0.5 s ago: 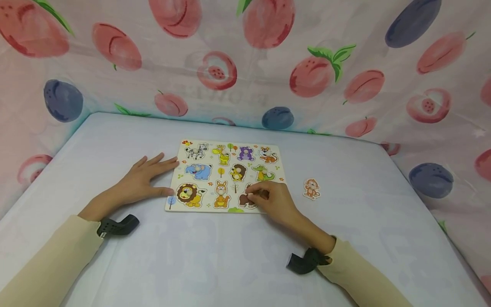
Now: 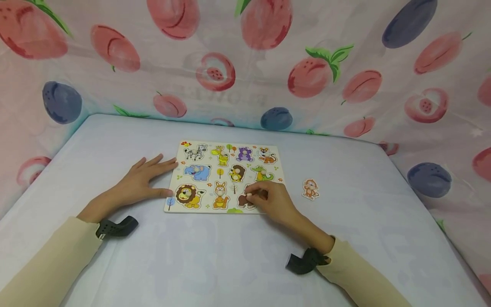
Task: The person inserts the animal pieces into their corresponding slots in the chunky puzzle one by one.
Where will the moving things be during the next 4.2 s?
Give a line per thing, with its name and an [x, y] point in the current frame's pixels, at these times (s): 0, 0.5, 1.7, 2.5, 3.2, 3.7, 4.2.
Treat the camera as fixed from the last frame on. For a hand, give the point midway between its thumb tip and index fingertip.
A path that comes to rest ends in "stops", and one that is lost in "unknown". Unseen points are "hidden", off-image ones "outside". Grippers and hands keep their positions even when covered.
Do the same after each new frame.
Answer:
right hand: [248, 195] [248, 196] [302, 174] [315, 179] [312, 187] stops

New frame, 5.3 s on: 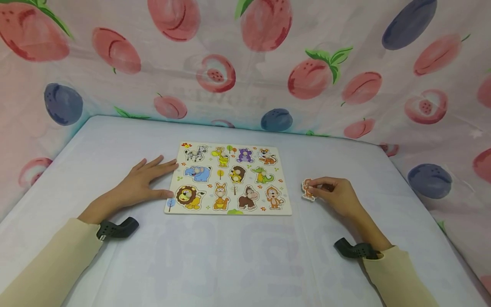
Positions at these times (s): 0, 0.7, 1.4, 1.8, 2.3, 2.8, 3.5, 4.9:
orange monkey puzzle piece: [308, 190] [300, 189] [285, 191] [277, 193] [274, 196] stops
right hand: [310, 188] [301, 188] [285, 191] [279, 193] [276, 196] stops

